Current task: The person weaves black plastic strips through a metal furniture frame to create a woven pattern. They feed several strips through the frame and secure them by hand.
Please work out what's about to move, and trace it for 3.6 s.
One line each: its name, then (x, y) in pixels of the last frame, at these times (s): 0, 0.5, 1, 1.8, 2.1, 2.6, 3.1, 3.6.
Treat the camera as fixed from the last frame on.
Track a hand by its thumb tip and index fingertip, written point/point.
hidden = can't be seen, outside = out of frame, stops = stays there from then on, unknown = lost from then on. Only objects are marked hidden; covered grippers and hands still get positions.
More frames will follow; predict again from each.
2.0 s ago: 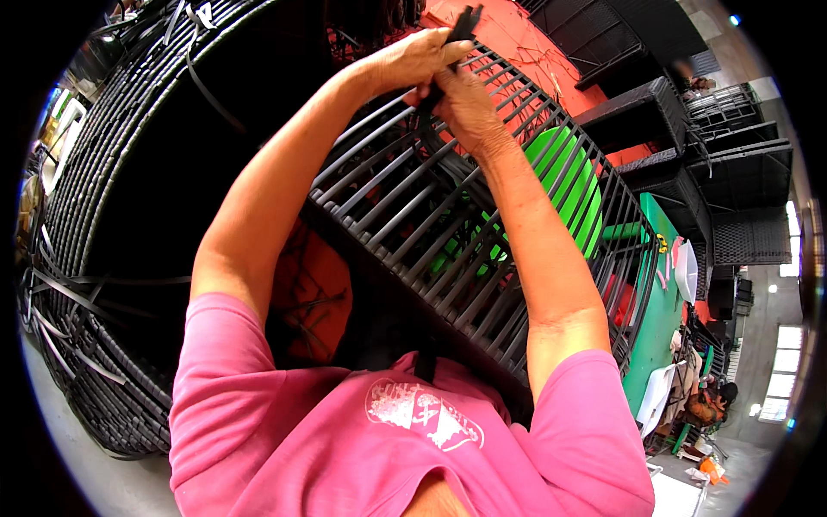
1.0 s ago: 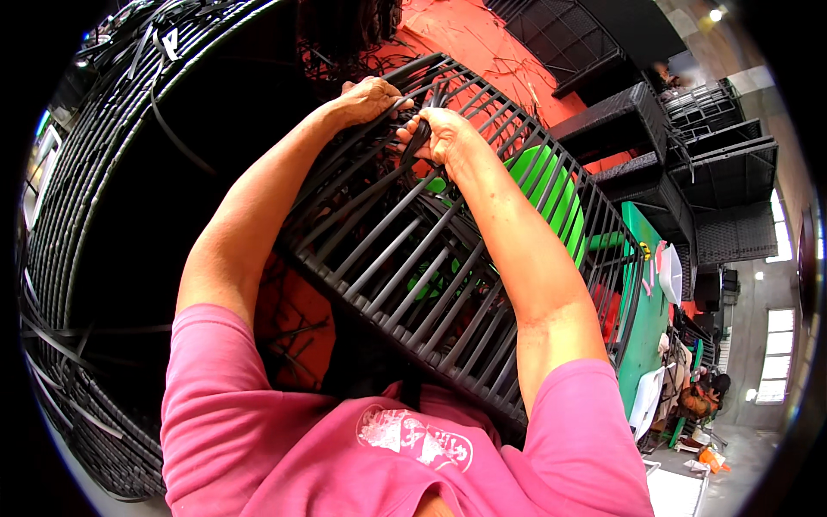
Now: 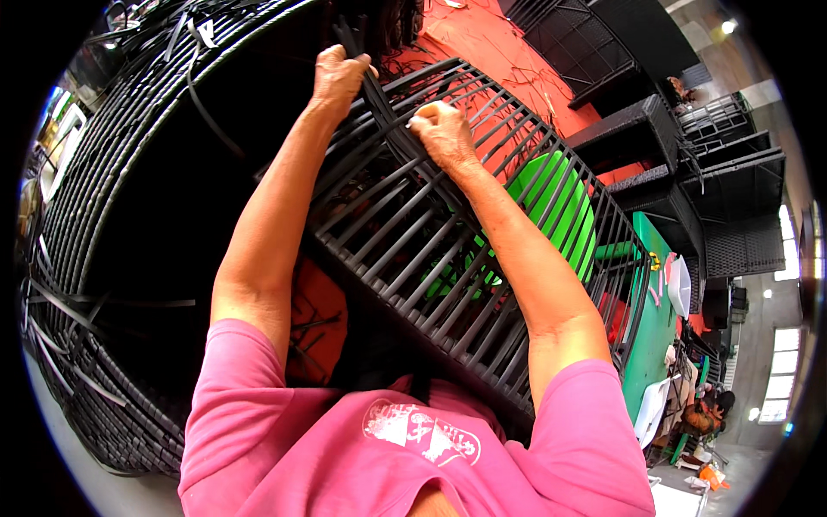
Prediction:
bundle of black plastic strips: (398, 136) (394, 116) (400, 122) (422, 124) (427, 123) (426, 120) (414, 123) (402, 129)
left hand: (372, 58)/(372, 60) (379, 41)/(380, 41) (358, 120)/(364, 114) (344, 115)/(360, 109) (342, 114)/(357, 109) (340, 119)/(361, 105) (360, 123)/(355, 114) (344, 116)/(342, 113)
right hand: (409, 116)/(415, 115) (402, 71)/(389, 92) (421, 75)/(401, 93) (436, 75)/(419, 93) (440, 74)/(424, 92) (443, 76)/(426, 94) (437, 81)/(418, 100) (424, 81)/(407, 101)

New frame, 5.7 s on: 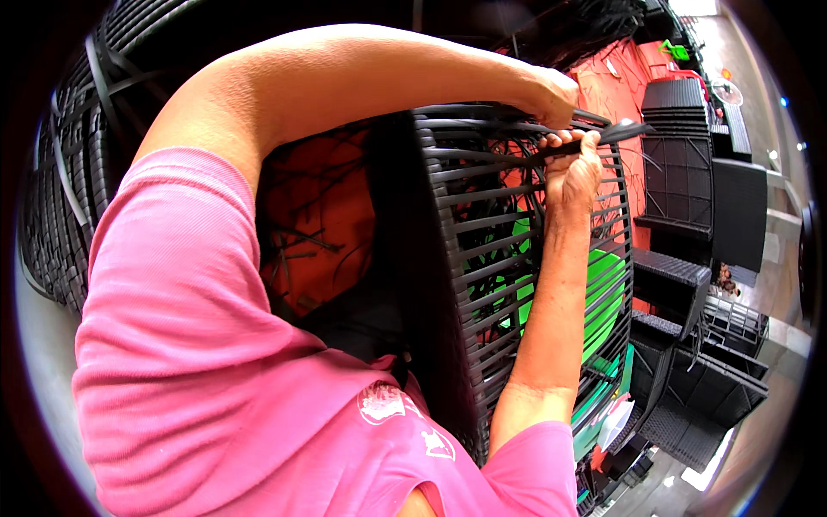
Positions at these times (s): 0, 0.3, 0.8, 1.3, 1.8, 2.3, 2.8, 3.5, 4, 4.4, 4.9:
bundle of black plastic strips: (553, 153) (537, 143) (525, 138) (518, 140) (502, 154) (492, 180) (515, 154) (507, 149) (509, 244) (541, 325) (503, 296)
left hand: (556, 106)/(558, 101) (539, 111)/(531, 121) (531, 115)/(554, 124) (537, 110)/(544, 112) (532, 118)/(535, 97) (528, 111)/(534, 84) (526, 33)/(527, 29) (531, 88)/(526, 65) (508, 63)/(499, 82) (500, 31)/(495, 67) unknown
right hand: (596, 127)/(573, 130) (578, 125)/(560, 129) (562, 118)/(548, 123) (551, 123)/(538, 122) (517, 106)/(506, 121) (505, 108)/(498, 112) (562, 103)/(567, 106) outside (450, 423)/(498, 380) (487, 432)/(505, 418) (459, 434)/(499, 414)

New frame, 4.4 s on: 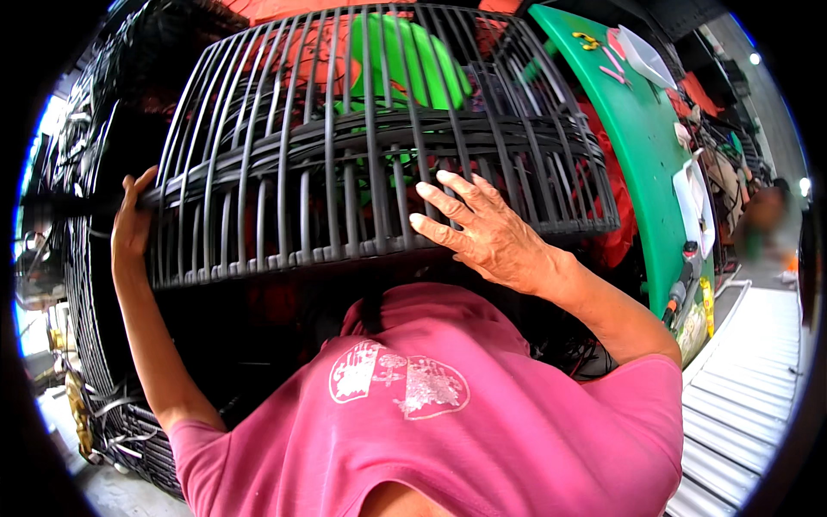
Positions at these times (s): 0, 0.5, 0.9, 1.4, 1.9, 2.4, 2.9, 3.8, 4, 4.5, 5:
bundle of black plastic strips: (349, 140) (330, 169) (269, 183) (267, 185) (267, 185) (283, 187) (302, 174) (312, 159) (295, 163) (295, 160) (336, 157)
left hand: (129, 176)/(157, 167) (40, 226)/(53, 221) (79, 218)/(89, 229) (45, 251)/(65, 246) (259, 206)/(240, 146) (140, 230)/(157, 255) (152, 160)/(168, 167) (166, 152)/(168, 151) (111, 189)/(118, 183) (152, 160)/(179, 159) (174, 140)/(181, 132)
right hand: (457, 239)/(416, 218) (445, 272)/(413, 222) (448, 268)/(410, 219) (439, 269)/(406, 219) (475, 228)/(493, 153) (515, 202)/(526, 152) (514, 193)/(522, 153) (518, 188)/(531, 143) (519, 189)/(531, 142) (515, 193)/(525, 150) (514, 198)/(522, 154)

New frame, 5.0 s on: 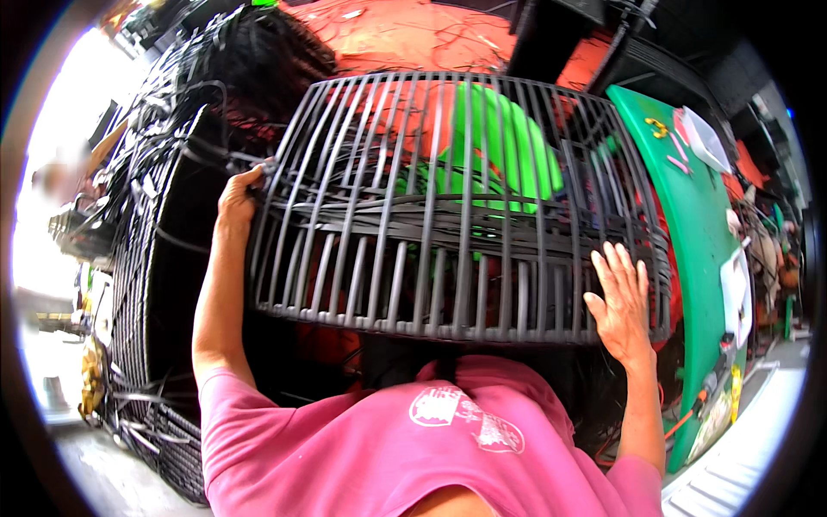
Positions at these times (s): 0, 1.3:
left hand: (260, 165)/(268, 159) (244, 170)/(247, 174)

